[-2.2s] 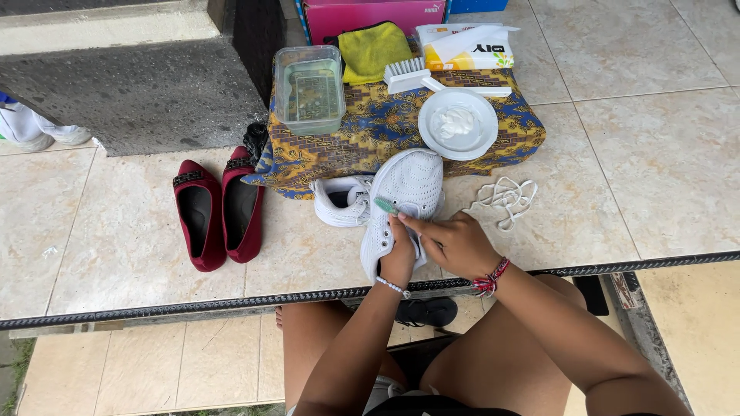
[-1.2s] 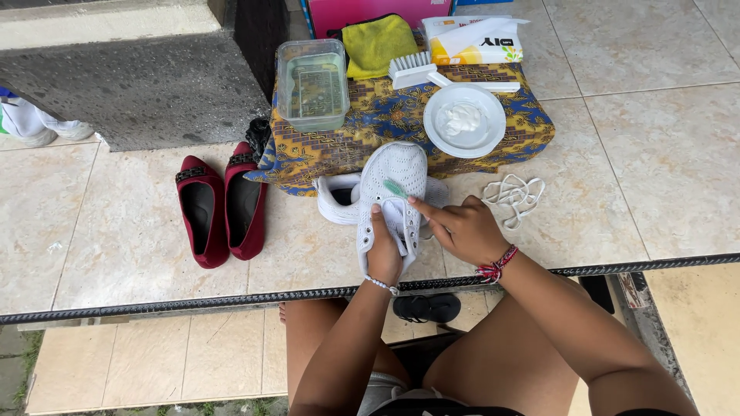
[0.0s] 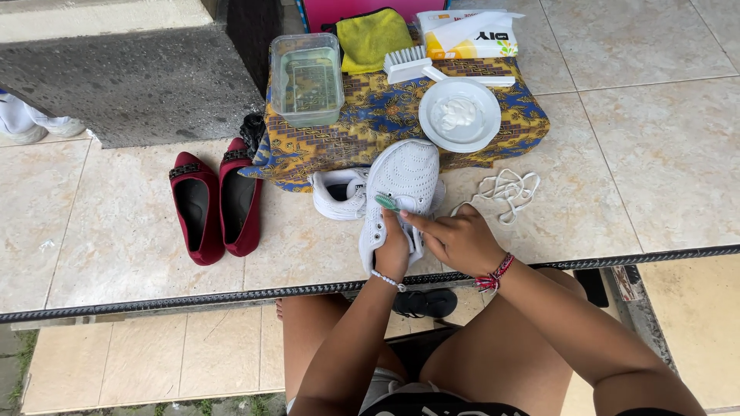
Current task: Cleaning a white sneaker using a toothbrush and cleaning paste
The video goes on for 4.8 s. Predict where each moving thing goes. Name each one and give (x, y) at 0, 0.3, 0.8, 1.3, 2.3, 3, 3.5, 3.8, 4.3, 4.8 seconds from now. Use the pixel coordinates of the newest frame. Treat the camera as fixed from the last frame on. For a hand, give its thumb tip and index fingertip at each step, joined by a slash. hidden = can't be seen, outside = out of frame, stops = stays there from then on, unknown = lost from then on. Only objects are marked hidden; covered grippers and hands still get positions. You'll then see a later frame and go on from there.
white knit sneaker without laces: (398, 199) (393, 197) (392, 198) (392, 197) (390, 201) (396, 202) (399, 206) (392, 207) (388, 206) (402, 217)
green toothbrush: (397, 209) (421, 166) (421, 164) (418, 167) (406, 203) (422, 203) (396, 219) (403, 186) (401, 186) (408, 180)
left hand: (387, 190)/(381, 196) (382, 192)/(376, 204) (379, 188)/(373, 199) (378, 189)/(373, 200) (373, 193)/(371, 199) (383, 194)/(376, 198) (393, 202)/(381, 201) (385, 197)/(376, 204) (400, 254)/(397, 230) (377, 226)/(368, 219)
right hand: (430, 225)/(406, 212) (444, 192)/(422, 176) (448, 189)/(425, 175) (443, 193)/(421, 178) (440, 215)/(416, 206) (454, 215)/(432, 206) (432, 228)/(408, 218) (428, 211)/(406, 197) (422, 208)/(404, 188) (426, 202)/(413, 183)

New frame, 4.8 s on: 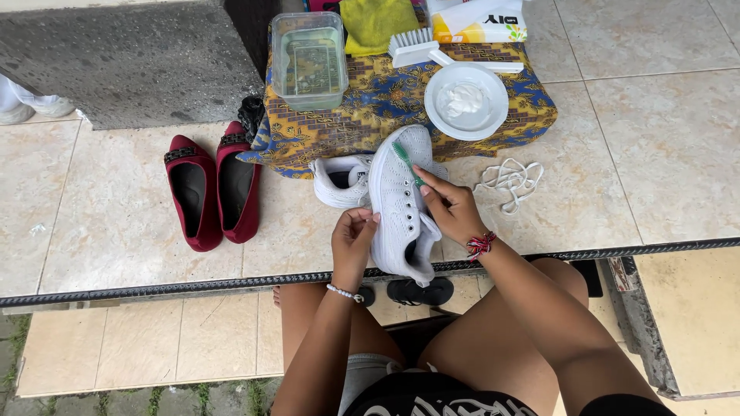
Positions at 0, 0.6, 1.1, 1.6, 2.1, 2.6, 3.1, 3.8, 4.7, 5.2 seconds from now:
white knit sneaker without laces: (402, 206) (398, 214) (399, 217) (397, 217) (397, 217) (400, 225) (403, 232) (401, 229) (405, 232) (406, 233)
green toothbrush: (410, 168) (391, 117) (341, 64) (338, 88) (405, 173) (399, 193) (415, 158) (398, 212) (418, 168) (419, 169)
left hand: (377, 214)/(368, 207) (387, 222)/(390, 204) (377, 223)/(397, 203) (376, 222)/(394, 202) (381, 220)/(391, 202) (388, 231)/(394, 210) (392, 239)/(397, 217) stops
right hand: (428, 191)/(416, 171) (408, 145)/(389, 118) (351, 73)/(339, 61) (354, 90)/(333, 83) (435, 190)/(411, 174) (430, 204)/(403, 196) (450, 179)/(423, 164) (439, 222)/(410, 213) (450, 194)/(423, 179) (459, 193)/(431, 176)

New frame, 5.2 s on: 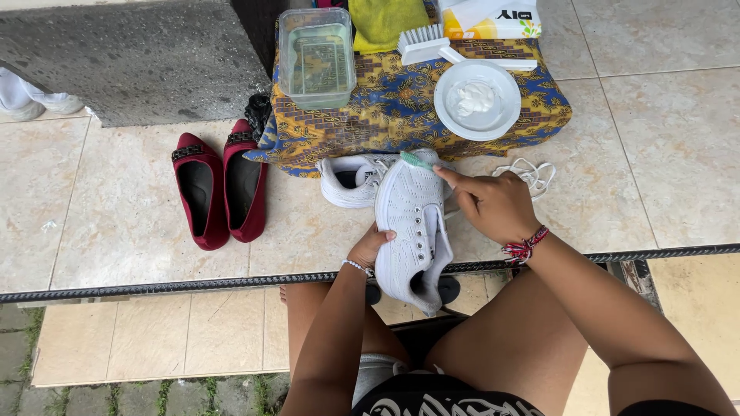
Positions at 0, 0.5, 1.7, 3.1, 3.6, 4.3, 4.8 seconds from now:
green toothbrush: (424, 164) (423, 184) (436, 178) (393, 225) (409, 203) (394, 233) (446, 160)
right hand: (465, 188)/(436, 170) (460, 200)/(434, 187) (468, 199)/(443, 183) (435, 233)/(403, 220) (449, 226)/(413, 207) (437, 240)/(404, 230) (470, 194)/(449, 169)

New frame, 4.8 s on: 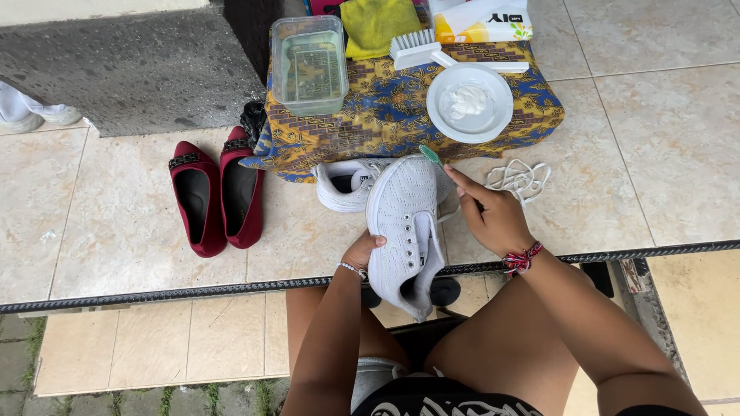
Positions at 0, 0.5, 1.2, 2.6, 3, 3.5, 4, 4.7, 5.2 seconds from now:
white knit sneaker without laces: (405, 233) (405, 231) (402, 232) (402, 216) (398, 200) (399, 201) (402, 210) stops
green toothbrush: (439, 163) (426, 182) (403, 221) (404, 197) (392, 196) (398, 161) (402, 157) (390, 168) (385, 182)
left hand: (391, 240)/(402, 217) (390, 236)/(400, 217) (392, 236)/(401, 217) (390, 215)/(399, 204) (389, 205)/(398, 195) (388, 209)/(397, 199) (390, 210)/(394, 195) (387, 206)/(393, 194) (389, 211)/(396, 200)
right hand: (463, 195)/(442, 172) (460, 206)/(432, 189) (441, 239)/(412, 226) (442, 209)/(412, 200) (433, 205)/(402, 194) (430, 200)/(404, 169) (425, 198)/(403, 166) (412, 208)/(392, 176) (417, 214)/(389, 188)

